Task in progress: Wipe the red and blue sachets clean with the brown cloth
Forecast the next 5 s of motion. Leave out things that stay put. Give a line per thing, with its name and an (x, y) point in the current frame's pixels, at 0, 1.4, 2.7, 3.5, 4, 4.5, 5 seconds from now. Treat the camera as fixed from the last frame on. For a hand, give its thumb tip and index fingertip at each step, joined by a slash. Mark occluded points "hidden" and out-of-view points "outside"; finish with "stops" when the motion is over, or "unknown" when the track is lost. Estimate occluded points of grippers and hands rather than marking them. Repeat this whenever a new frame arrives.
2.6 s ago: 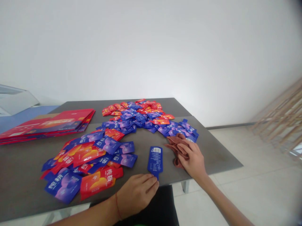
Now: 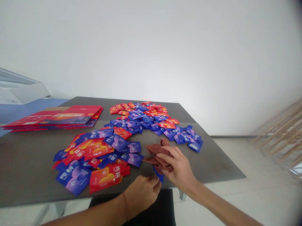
brown cloth: (159, 156) (192, 148) (192, 147) (192, 147) (192, 148) (184, 147) (157, 156)
blue sachet: (159, 172) (162, 161) hidden (162, 156) (160, 158) (161, 158) (163, 172)
left hand: (156, 188)/(158, 186) (164, 186)/(164, 185) unknown
right hand: (163, 164)/(156, 156) (196, 149)/(198, 146) (196, 149)/(197, 145) (196, 149)/(197, 145) (195, 150)/(198, 146) (185, 153)/(184, 145) (161, 162)/(154, 156)

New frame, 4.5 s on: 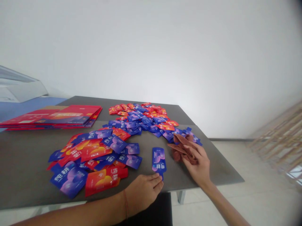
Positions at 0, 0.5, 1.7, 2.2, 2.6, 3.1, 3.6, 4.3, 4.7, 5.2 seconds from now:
brown cloth: (183, 149) (156, 158) (157, 146) (175, 144) (183, 158) (184, 158) (184, 157) (184, 159) (185, 159) (186, 154)
blue sachet: (159, 161) (161, 175) (158, 163) (159, 160) (160, 161) (158, 165) (160, 162) (102, 127) (92, 131) (95, 133)
left hand: (159, 192)/(163, 184) (158, 191)/(163, 184) (158, 190)/(162, 184) (158, 190)/(163, 184) (161, 174)/(163, 151) (152, 158)/(167, 157) (153, 153)/(163, 153) (102, 133)/(103, 129) (96, 135)/(103, 131) (99, 130)/(103, 130)
right hand: (183, 155)/(183, 147) (160, 164)/(152, 158) (159, 151)/(155, 145) (177, 148)/(176, 141) (187, 163)/(187, 155) (189, 163)/(188, 155) (188, 163)/(188, 155) (188, 164)/(188, 156) (188, 164)/(190, 156) (189, 158)/(192, 151)

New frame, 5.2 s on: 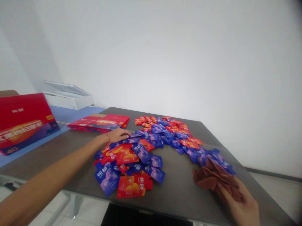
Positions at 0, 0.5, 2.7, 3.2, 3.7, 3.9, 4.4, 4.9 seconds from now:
brown cloth: (216, 179) (174, 154) stops
right hand: (220, 184)/(223, 177) (177, 157)/(174, 150) (179, 162)/(172, 155) (177, 160)/(172, 155) stops

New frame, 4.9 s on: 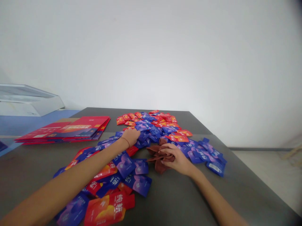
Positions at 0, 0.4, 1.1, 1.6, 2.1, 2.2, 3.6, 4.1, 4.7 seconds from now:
brown cloth: (159, 156) (160, 157) (159, 151) (160, 152) (159, 153) (160, 153) (168, 164) (160, 191) (170, 164)
blue sachet: hidden hidden (155, 188) (161, 195) (162, 193) (163, 191) stops
left hand: (140, 139)/(139, 134) (144, 131)/(141, 133) (158, 173)/(151, 180) (158, 176)/(157, 180) outside/(156, 225) outside outside outside outside/(166, 224)
right hand: (162, 161)/(158, 154) (162, 161)/(159, 153) (164, 156)/(158, 150) (163, 157)/(160, 151) (164, 157)/(159, 150) (164, 158)/(159, 151) (174, 173)/(167, 165) (166, 207)/(157, 196) (174, 174)/(169, 164)

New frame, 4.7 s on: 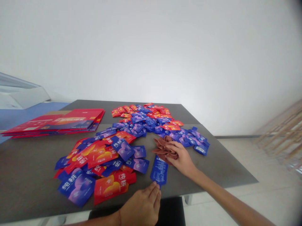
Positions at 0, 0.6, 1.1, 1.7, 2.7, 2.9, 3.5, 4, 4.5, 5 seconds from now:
brown cloth: (164, 149) (189, 154) (190, 155) (191, 155) (191, 156) (191, 156) (191, 156) (190, 156) (175, 157) (156, 166)
blue sachet: (159, 170) (160, 168) (161, 162) (163, 167) (160, 170) (160, 170) (160, 170) (161, 169) (161, 172) (160, 185)
left hand: (160, 208)/(161, 194) (164, 198)/(166, 193) (168, 186)/(163, 186) (170, 182)/(163, 184) (143, 194)/(151, 187) (140, 192)/(147, 186) (147, 197)/(152, 190) (156, 198)/(157, 192) (155, 199)/(156, 193) (157, 199)/(159, 191)
right hand: (168, 156)/(164, 149) (195, 157)/(196, 151) (197, 158)/(197, 153) (197, 158)/(197, 153) (197, 158)/(197, 154) (197, 158)/(198, 153) (197, 158)/(197, 154) (196, 158)/(196, 152) (179, 164)/(177, 154) (160, 179)/(154, 169)

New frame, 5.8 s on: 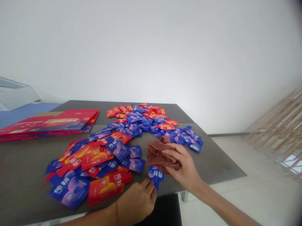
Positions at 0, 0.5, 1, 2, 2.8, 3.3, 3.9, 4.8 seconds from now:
brown cloth: (162, 155) (155, 159) (170, 148) (190, 152) (188, 153) stops
blue sachet: (156, 173) (155, 177) (156, 168) (159, 158) (157, 152) (104, 131) (95, 134) hidden
left hand: (152, 197)/(154, 190) (152, 196)/(153, 190) (151, 197)/(153, 190) (163, 173)/(169, 155) (154, 160)/(164, 143) (103, 138)/(108, 125) (96, 138)/(90, 134) (165, 183)/(164, 175)
right hand: (165, 162)/(161, 154) (158, 169)/(152, 160) (175, 151)/(172, 145) (195, 155)/(195, 149) (194, 156)/(194, 150) (193, 157)/(194, 150) stops

